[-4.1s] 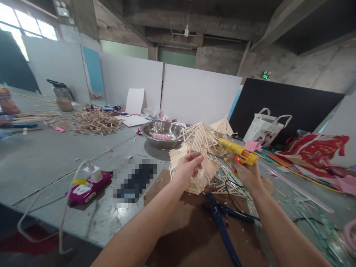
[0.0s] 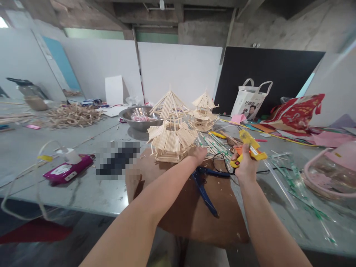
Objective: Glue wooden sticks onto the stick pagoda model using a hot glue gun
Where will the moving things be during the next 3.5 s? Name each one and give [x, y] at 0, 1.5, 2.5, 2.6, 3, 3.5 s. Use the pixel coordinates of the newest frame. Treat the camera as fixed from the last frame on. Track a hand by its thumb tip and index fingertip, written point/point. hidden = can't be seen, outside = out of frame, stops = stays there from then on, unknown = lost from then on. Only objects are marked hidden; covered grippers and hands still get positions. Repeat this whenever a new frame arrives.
left hand: [203, 157]/[204, 154] [158, 118]/[158, 122] [162, 117]/[162, 120] stops

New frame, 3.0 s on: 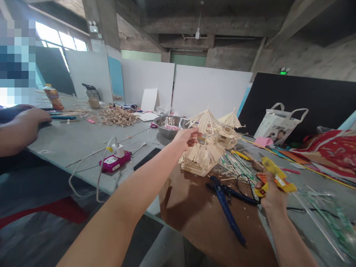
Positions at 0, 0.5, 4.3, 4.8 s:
left hand: [199, 128]/[199, 131] [199, 129]/[199, 132] [213, 173]/[213, 175] [214, 173]/[214, 176]

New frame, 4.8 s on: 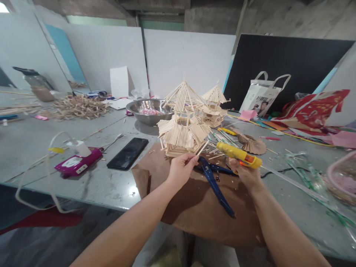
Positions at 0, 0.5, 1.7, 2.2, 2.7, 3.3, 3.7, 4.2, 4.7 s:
yellow hot glue gun: hidden hidden [237, 157] [241, 154] [233, 111] [193, 94] [189, 93] stops
thin wooden stick: [202, 148] [202, 149] [202, 148] [201, 148] [175, 144] [165, 142] stops
left hand: [197, 157]/[198, 160] [198, 158]/[199, 161] [198, 157]/[199, 161] [197, 157]/[198, 161] [174, 141]/[177, 148] [163, 136]/[166, 142] stops

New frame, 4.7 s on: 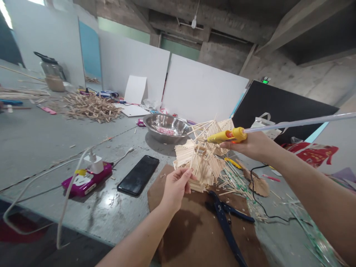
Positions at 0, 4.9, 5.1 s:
yellow hot glue gun: [229, 136] [259, 165] [259, 165]
thin wooden stick: [194, 177] [207, 152] [208, 151]
left hand: [193, 170]/[192, 175] [205, 142]/[203, 146] [205, 142]/[203, 146]
right hand: [222, 145]/[228, 147] [256, 169]/[253, 169] [254, 174]/[250, 173]

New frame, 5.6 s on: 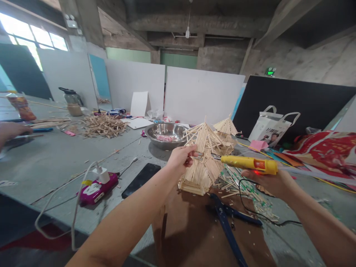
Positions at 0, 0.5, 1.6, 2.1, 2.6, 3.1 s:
yellow hot glue gun: [251, 164] [253, 165] [292, 197] [294, 196] [309, 199] [305, 196]
left hand: [197, 145]/[195, 150] [197, 145]/[194, 150] [229, 212]/[231, 214] [236, 222]/[238, 225] [236, 206]/[233, 206] [242, 193]/[238, 186]
right hand: [247, 172]/[242, 172] [249, 174]/[247, 173] [279, 193]/[278, 200] [287, 194]/[278, 196] [317, 200]/[297, 197] [311, 197]/[295, 195]

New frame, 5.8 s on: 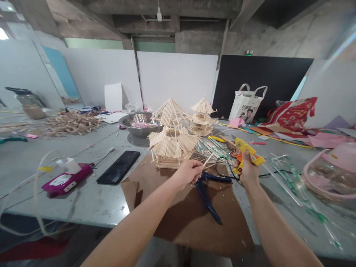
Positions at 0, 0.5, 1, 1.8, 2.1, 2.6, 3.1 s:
thin wooden stick: [207, 161] [164, 152] [157, 134] [160, 131] stops
left hand: [204, 167]/[205, 171] [166, 148]/[165, 153] [156, 132]/[156, 135] [159, 128]/[159, 132] stops
right hand: [247, 152]/[241, 155] [241, 155]/[238, 156] stops

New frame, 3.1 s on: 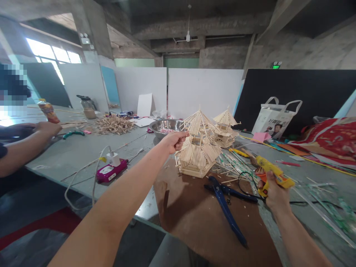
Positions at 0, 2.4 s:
yellow hot glue gun: [273, 173] [317, 174]
left hand: [189, 132]/[188, 137] [235, 180]/[235, 180]
right hand: [270, 171]/[267, 172] [303, 172]/[301, 170]

